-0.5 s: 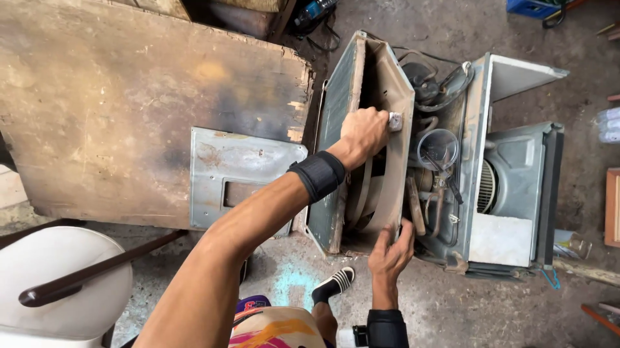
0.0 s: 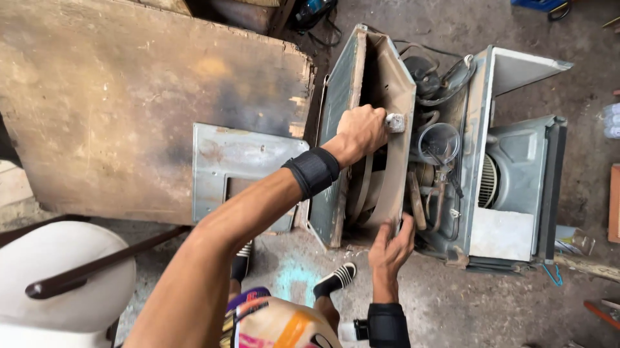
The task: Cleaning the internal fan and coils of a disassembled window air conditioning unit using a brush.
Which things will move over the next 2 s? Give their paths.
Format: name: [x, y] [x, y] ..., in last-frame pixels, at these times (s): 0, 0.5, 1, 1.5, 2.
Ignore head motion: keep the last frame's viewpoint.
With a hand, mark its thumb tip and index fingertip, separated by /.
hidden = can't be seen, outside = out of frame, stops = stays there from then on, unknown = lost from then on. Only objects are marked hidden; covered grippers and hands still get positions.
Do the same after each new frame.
small cleaning brush: [392, 123] [391, 144] [391, 146] [393, 134] [393, 127]
left hand: [384, 132]/[374, 131] [382, 148]/[373, 144] [381, 153]/[368, 147] [384, 139]/[370, 134] [383, 136]/[376, 132]

